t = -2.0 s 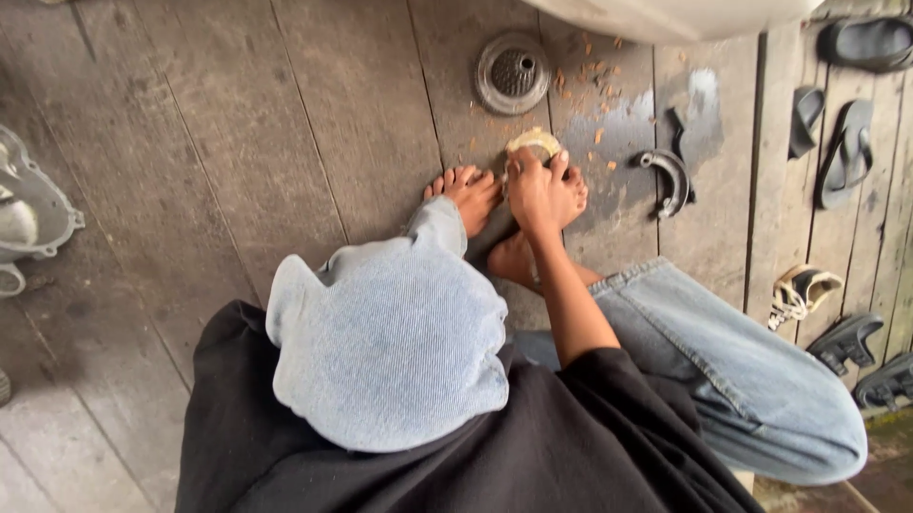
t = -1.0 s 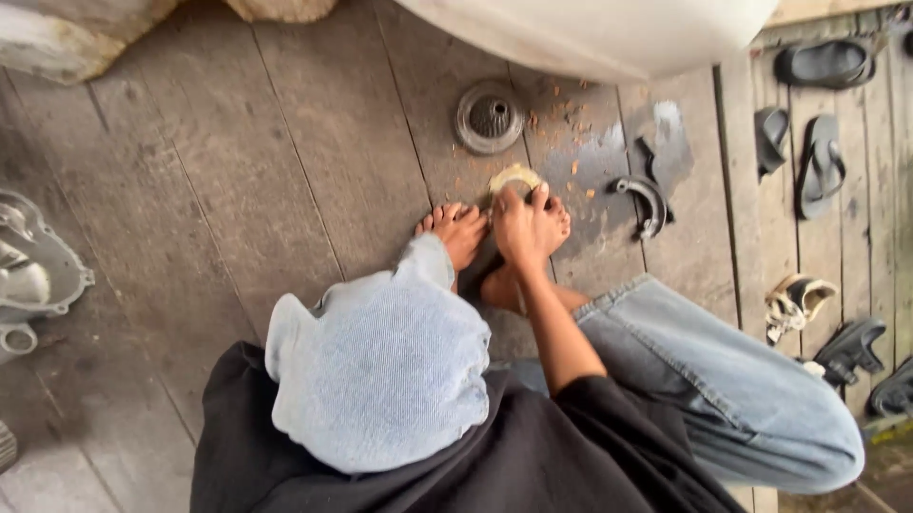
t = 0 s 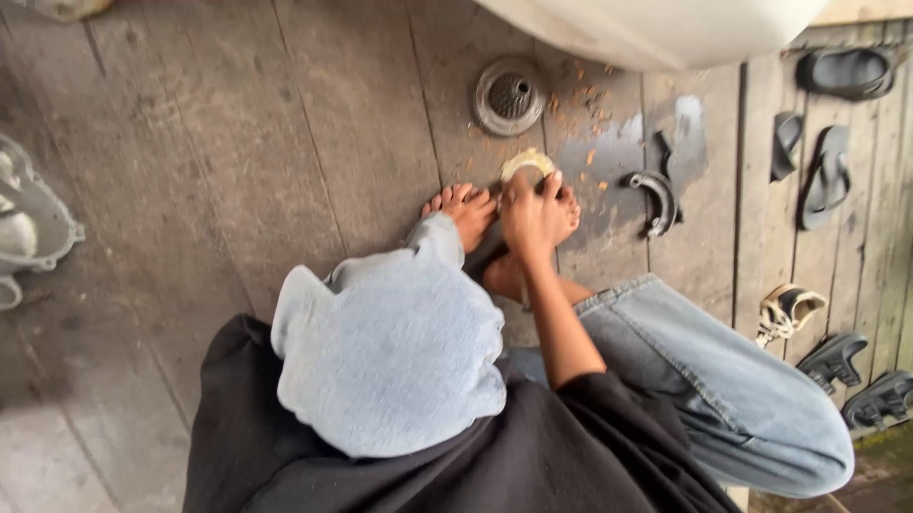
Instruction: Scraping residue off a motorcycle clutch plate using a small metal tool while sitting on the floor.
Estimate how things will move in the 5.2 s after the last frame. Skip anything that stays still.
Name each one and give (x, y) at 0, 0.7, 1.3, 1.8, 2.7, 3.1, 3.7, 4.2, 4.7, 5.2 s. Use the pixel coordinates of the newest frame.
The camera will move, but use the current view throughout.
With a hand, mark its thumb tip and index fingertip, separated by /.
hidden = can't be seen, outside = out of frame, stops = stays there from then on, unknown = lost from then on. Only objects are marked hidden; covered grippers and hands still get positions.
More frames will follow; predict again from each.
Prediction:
ring-shaped clutch plate: (528, 171) (522, 181) (520, 170) (538, 159) (673, 155) (712, 153) (705, 164) (706, 191) (625, 109) (517, 172)
metal scraper with silver handle: (526, 239) (560, 213) (562, 203) (570, 197) (707, 220) (747, 233) (741, 251) (740, 277) (663, 179) (558, 191)
left hand: (495, 225)/(490, 205) (482, 226)/(485, 212) (481, 217)/(491, 202) (470, 212)/(483, 191) (579, 92)/(597, 103) (640, 144)/(606, 168) (639, 145)/(608, 167) (640, 171)/(633, 173) (574, 136)/(553, 155) (493, 178)/(487, 186)
right hand: (501, 178)/(520, 178) (550, 161)/(570, 137) (533, 169)/(553, 173) (537, 169)/(555, 172) (679, 200)/(676, 188) (685, 232)/(694, 211) (684, 259)/(699, 235) (691, 282)/(699, 259) (627, 151)/(660, 115) (535, 176)/(549, 162)

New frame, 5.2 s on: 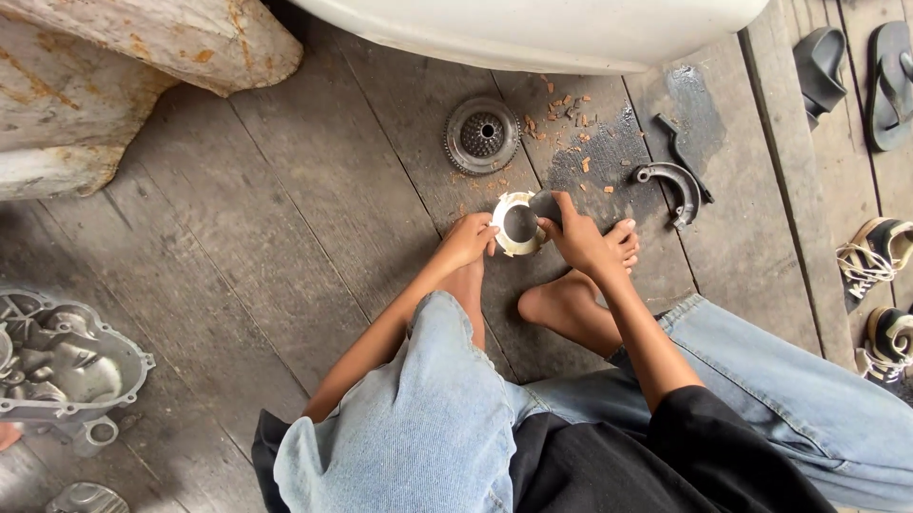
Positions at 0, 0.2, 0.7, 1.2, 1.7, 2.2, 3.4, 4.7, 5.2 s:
metal scraper with silver handle: (568, 231) (562, 241) (571, 256) (561, 238) stops
left hand: (498, 231)/(494, 238) (490, 228)/(485, 214) (493, 240)/(491, 214) (497, 247)/(498, 216) (513, 245)/(495, 216) (506, 254)/(504, 221) (498, 259)/(502, 224) stops
right hand: (540, 222)/(553, 201) (539, 224)/(542, 206) (526, 220)/(533, 199) (509, 203)/(507, 179) (512, 204)/(507, 180) (513, 203)/(509, 182) stops

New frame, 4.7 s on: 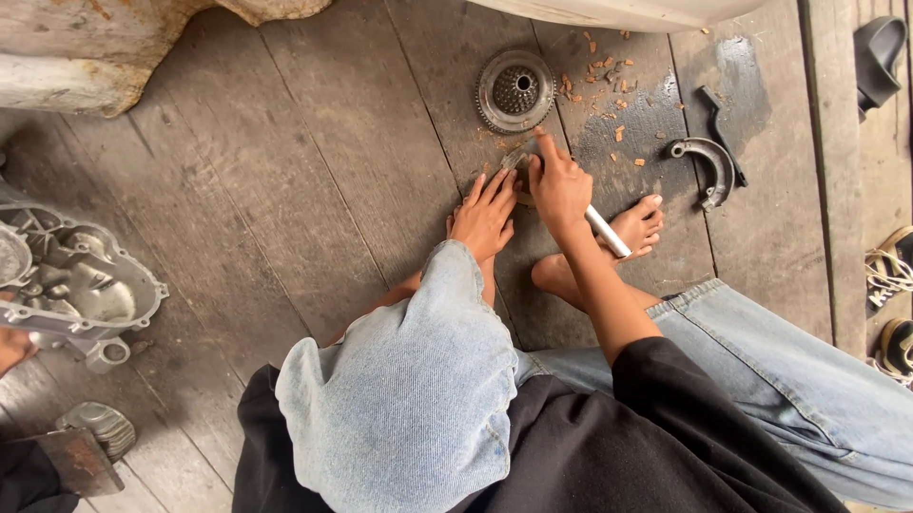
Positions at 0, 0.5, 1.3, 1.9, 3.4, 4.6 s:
left hand: (509, 220)/(514, 187) (509, 220)/(514, 188) (508, 219)/(522, 179) (504, 199)/(502, 153) (502, 226)/(511, 182) (501, 230)/(509, 195)
right hand: (535, 161)/(535, 134) (534, 161)/(532, 135) (534, 164)/(537, 139) (542, 156)/(549, 124) (529, 159)/(527, 143) (527, 170)/(529, 157)

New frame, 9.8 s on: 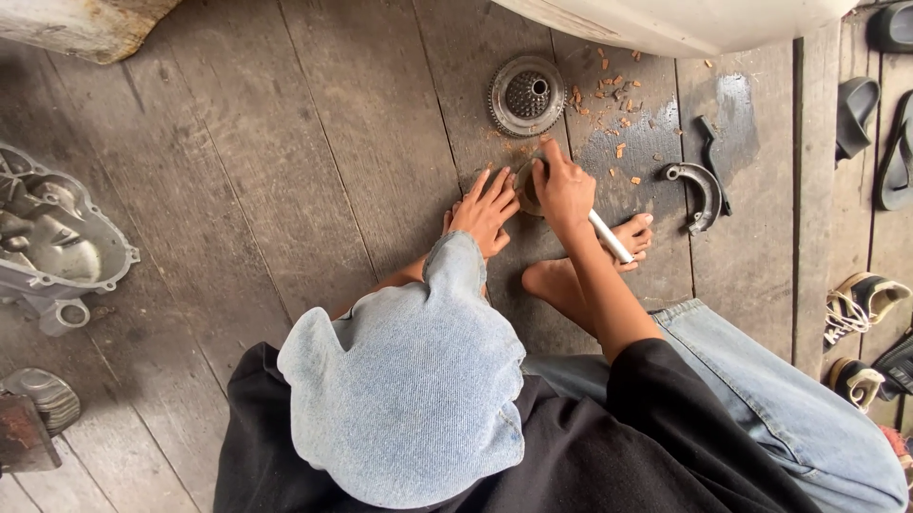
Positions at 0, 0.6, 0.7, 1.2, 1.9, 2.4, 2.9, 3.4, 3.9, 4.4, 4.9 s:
right hand: (537, 163)/(542, 152) (533, 170)/(536, 159) (537, 167)/(542, 156) (534, 172)/(537, 161) (528, 178)/(531, 170) stops

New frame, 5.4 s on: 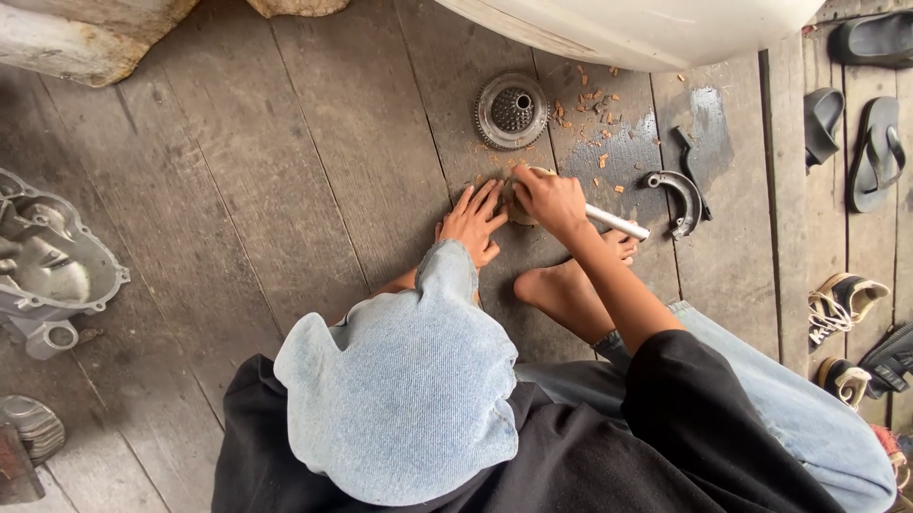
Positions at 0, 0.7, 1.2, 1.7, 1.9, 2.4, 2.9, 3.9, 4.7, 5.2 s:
ring-shaped clutch plate: (531, 195) (527, 185) (526, 190) (527, 188) (527, 188) (526, 189) (517, 175) (529, 193) stops
metal scraper with silver handle: (579, 208) (616, 206) (607, 211) (604, 216) (604, 213) (602, 214) (598, 216) (585, 212) (578, 211) (576, 212)
left hand: (490, 241)/(501, 214) (503, 245)/(504, 219) (486, 225)/(505, 197) (491, 231)/(498, 214) (487, 227)/(499, 210) (490, 227)/(500, 209) (483, 207)/(487, 176) (493, 242)/(508, 204) (489, 243)/(505, 206) (484, 242)/(502, 208)
right hand: (518, 190)/(519, 184) (559, 174)/(569, 159) (555, 180)/(562, 166) (552, 181)/(564, 170) (552, 181)/(564, 171) (552, 180)/(565, 171) (548, 181)/(564, 169) (534, 175)/(545, 169) (525, 180)/(535, 176) (524, 181)/(535, 177)

